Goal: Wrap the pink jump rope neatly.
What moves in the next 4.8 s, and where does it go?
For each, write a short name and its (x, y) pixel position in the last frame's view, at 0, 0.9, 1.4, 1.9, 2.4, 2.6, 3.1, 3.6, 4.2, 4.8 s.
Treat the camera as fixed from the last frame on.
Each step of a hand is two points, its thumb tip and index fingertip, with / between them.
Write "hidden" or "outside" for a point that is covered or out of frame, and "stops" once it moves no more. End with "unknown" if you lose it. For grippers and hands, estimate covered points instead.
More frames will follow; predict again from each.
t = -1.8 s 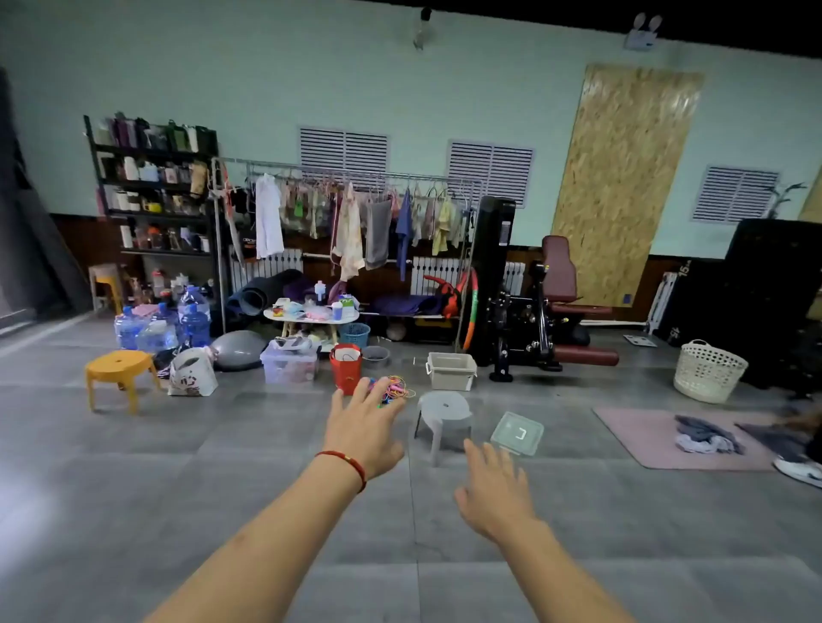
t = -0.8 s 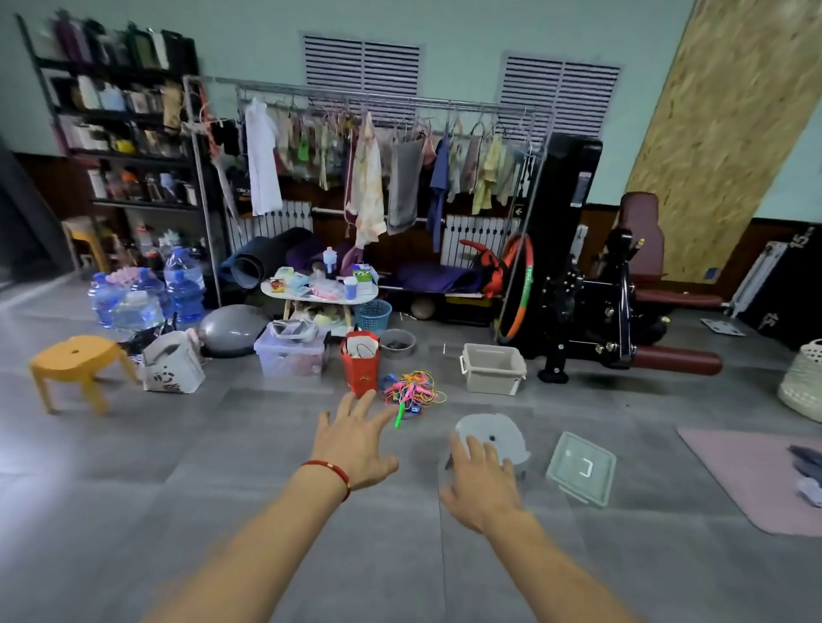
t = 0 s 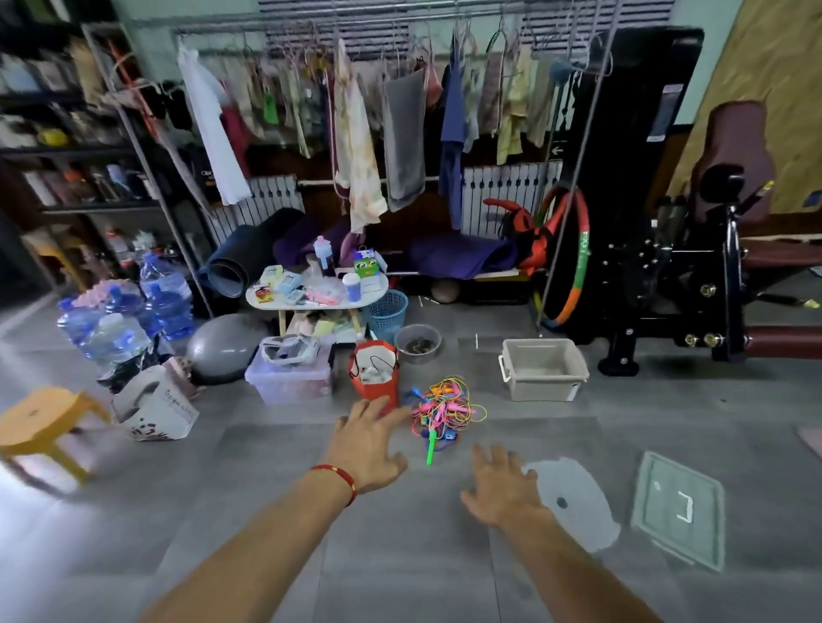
pink jump rope with striped cord: (452, 410) (452, 410) (452, 410) (452, 410) (452, 410) (452, 410) (452, 410) (452, 410) (456, 412) (468, 400)
left hand: (403, 457)/(410, 403) (431, 294)/(436, 290) (468, 274)/(471, 269) (483, 269)/(483, 269) (481, 318)/(470, 319) (478, 364)/(468, 362) (463, 388)/(451, 380) (457, 382)/(447, 371) (442, 387)/(430, 380) (454, 383)/(442, 391)
right hand: (465, 487)/(476, 442) (460, 341)/(470, 335) (494, 306)/(501, 307) (508, 294)/(514, 292) (524, 333)/(524, 334) (512, 372)/(511, 372) (477, 419)/(473, 420) (486, 410)/(482, 408) (457, 400)/(453, 395) (469, 396)/(468, 394)

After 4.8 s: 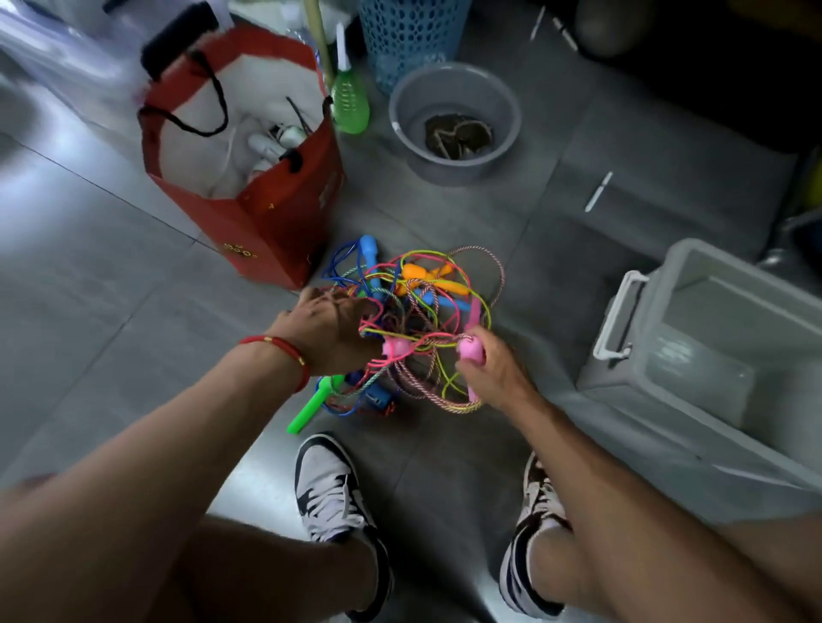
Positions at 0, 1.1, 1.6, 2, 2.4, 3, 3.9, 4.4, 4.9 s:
pink jump rope with striped cord: (456, 360) (376, 462) (407, 433) (448, 486) (428, 470) (406, 391) (448, 475) (392, 440) (408, 456)
tangled bunch of colorful jump ropes: (405, 321) outside stops
left hand: (391, 346)/(373, 317) (325, 578)/(339, 558) (293, 460)/(296, 491) (492, 562)/(466, 548) (381, 567)/(377, 551) (288, 453)/(297, 456) (460, 501)/(442, 419) (341, 461)/(336, 466) (331, 426)/(351, 458)
right hand: (460, 360)/(465, 351) (457, 419)/(488, 440) (506, 400)/(531, 428) (472, 473)/(515, 462) (486, 441)/(509, 450) (518, 391)/(521, 410) (452, 451)/(445, 436) (524, 385)/(536, 401) (540, 412)/(551, 426)

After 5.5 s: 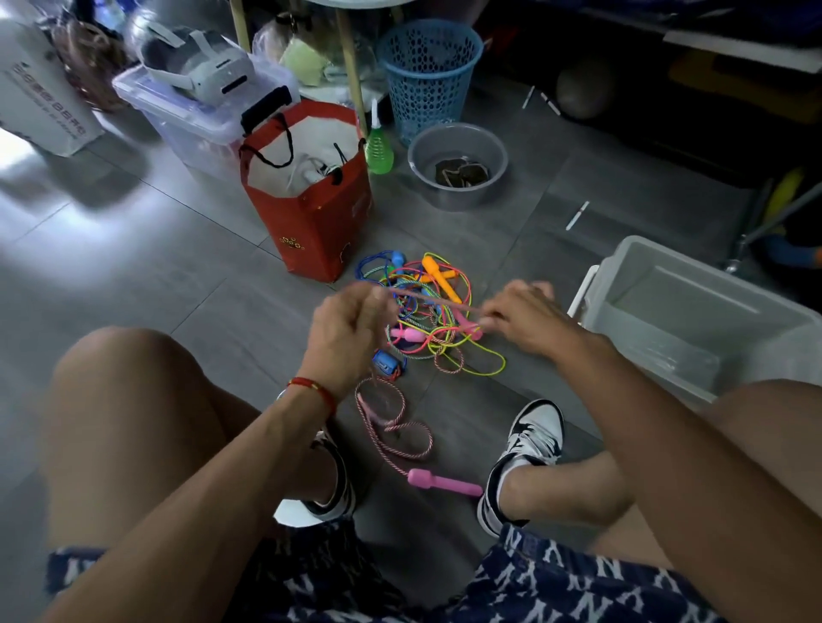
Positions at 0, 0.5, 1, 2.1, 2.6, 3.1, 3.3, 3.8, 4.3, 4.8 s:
pink jump rope with striped cord: (405, 353) (415, 354) (387, 308) (376, 210) (421, 199) (431, 192) (428, 193) (418, 186) (410, 167) (409, 162)
tangled bunch of colorful jump ropes: (421, 312) (403, 303) (415, 314) (420, 278) (420, 278) (433, 281) (427, 283) (425, 290) (443, 298) (431, 315)
left hand: (379, 287)/(391, 313) (434, 328)/(434, 324) (360, 308)/(351, 314) (357, 126)/(360, 161) (452, 188)/(434, 197) (443, 193)/(437, 200) (420, 201)/(426, 198) (409, 198)/(415, 196) (365, 161)/(378, 165) (377, 131)/(387, 165)
right hand: (477, 323)/(486, 329) (436, 294)/(430, 298) (477, 263)/(481, 276) (462, 202)/(470, 214) (442, 149)/(431, 149) (459, 152)/(448, 158) (460, 149)/(446, 156) (475, 140)/(459, 145) (485, 186)/(489, 196) (470, 205)/(494, 209)

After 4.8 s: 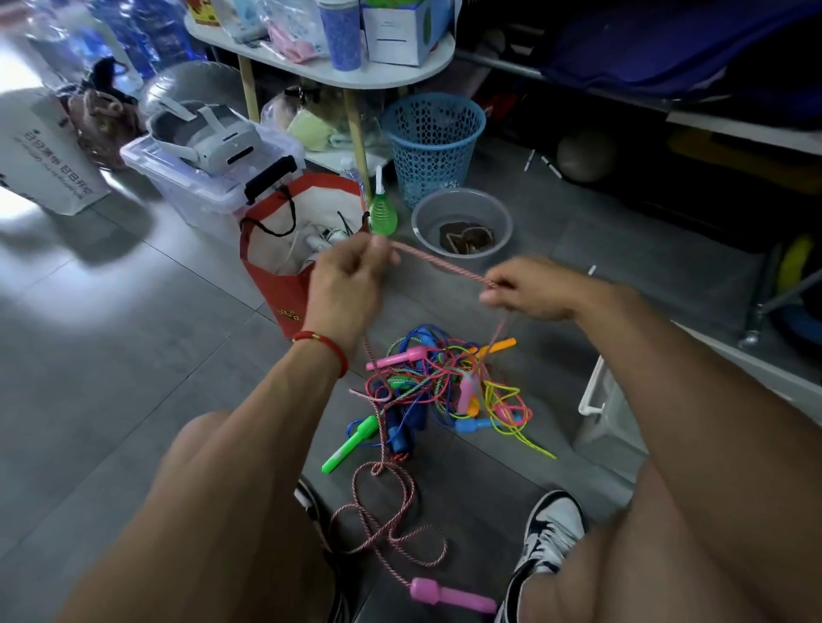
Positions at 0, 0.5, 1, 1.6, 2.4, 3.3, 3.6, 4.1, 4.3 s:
pink jump rope with striped cord: (417, 259) (407, 330) (391, 402) (366, 495) (378, 493) (426, 470) (454, 500) (468, 461) (454, 426)
left hand: (383, 237)/(393, 268) (369, 294)/(339, 331) (347, 352)/(331, 357) (365, 442)/(387, 480) (360, 467)/(349, 482) (435, 488)/(445, 458) (460, 540)/(470, 492) (462, 512)/(458, 524) (445, 482)/(456, 486)
right hand: (482, 298)/(508, 303) (484, 231)/(486, 257) (409, 341)/(411, 364) (397, 341)/(384, 353) (433, 567)/(431, 558) (432, 487)/(442, 397) (458, 441)/(448, 387) (462, 391)/(469, 406) (502, 337)/(485, 373)

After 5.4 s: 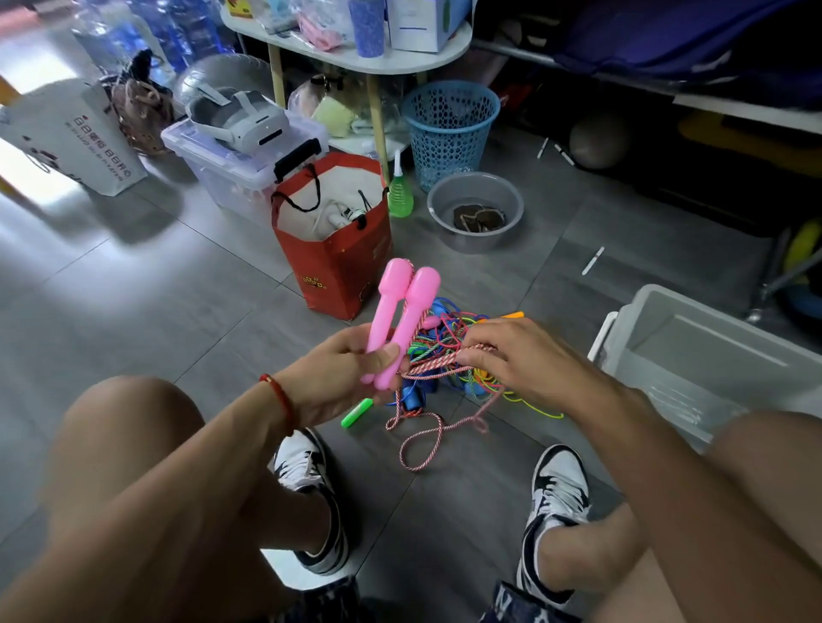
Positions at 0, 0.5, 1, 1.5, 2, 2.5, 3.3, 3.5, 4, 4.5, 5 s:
pink jump rope with striped cord: (401, 331) (460, 452) (416, 342) (396, 350) (406, 376) (473, 472) (441, 351) (428, 350) (457, 343) (480, 331) (449, 349)
left hand: (396, 352)/(407, 349) (420, 468)/(437, 452) (395, 376)/(396, 359) (367, 378)/(362, 370) (384, 390)/(376, 371) (445, 461)/(451, 456) (416, 375)/(414, 384) (407, 370)/(404, 376) (428, 372)/(426, 360) (437, 390)/(445, 336) (441, 359)/(452, 365)
right hand: (453, 352)/(470, 362) (444, 385)/(455, 373) (451, 388)/(454, 408) (434, 411)/(430, 438) (444, 409)/(447, 424) (465, 399)/(475, 393) (457, 380)/(458, 402) (459, 395)/(437, 413) (473, 363)/(454, 377) (466, 325)/(494, 380) (451, 358)/(452, 390)

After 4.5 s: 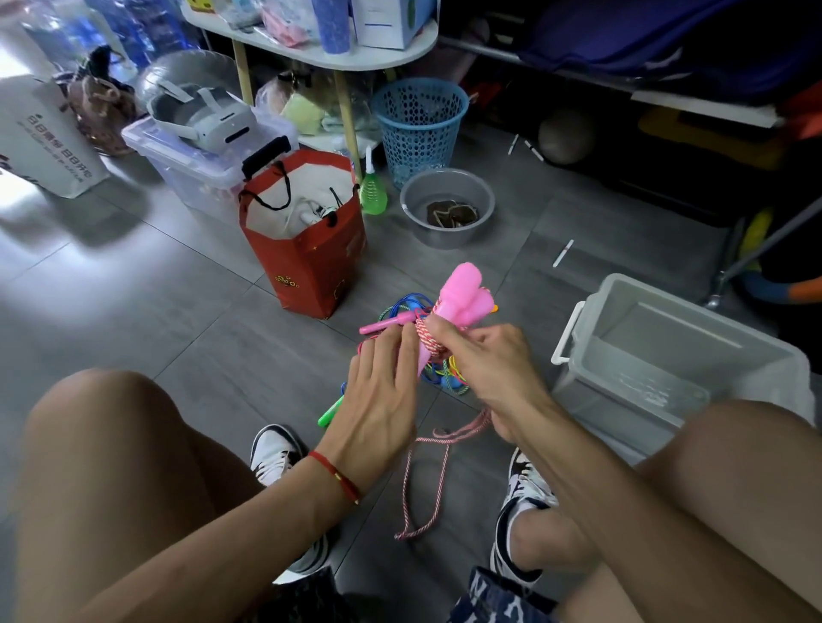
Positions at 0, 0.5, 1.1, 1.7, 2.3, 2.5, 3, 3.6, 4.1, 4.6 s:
pink jump rope with striped cord: (443, 321) (414, 340) (403, 337) (401, 356) (435, 419) (435, 423) (414, 362) (380, 348) (418, 354) (424, 355)
left hand: (403, 381)/(410, 327) (406, 350)/(418, 356) (411, 355)/(397, 351) (405, 377)/(384, 343) (440, 436)/(429, 400) (440, 444)/(435, 404) (415, 397)/(409, 351) (385, 355)/(369, 341) (408, 361)/(405, 327) (405, 344)/(406, 324)
right hand: (429, 315)/(458, 368) (415, 348)/(416, 380) (422, 358)/(419, 383) (419, 387)/(424, 387) (430, 385)/(439, 384) (435, 399)/(445, 402) (427, 372)/(427, 373) (407, 394)/(391, 413) (429, 326)/(414, 378) (428, 333)/(438, 373)

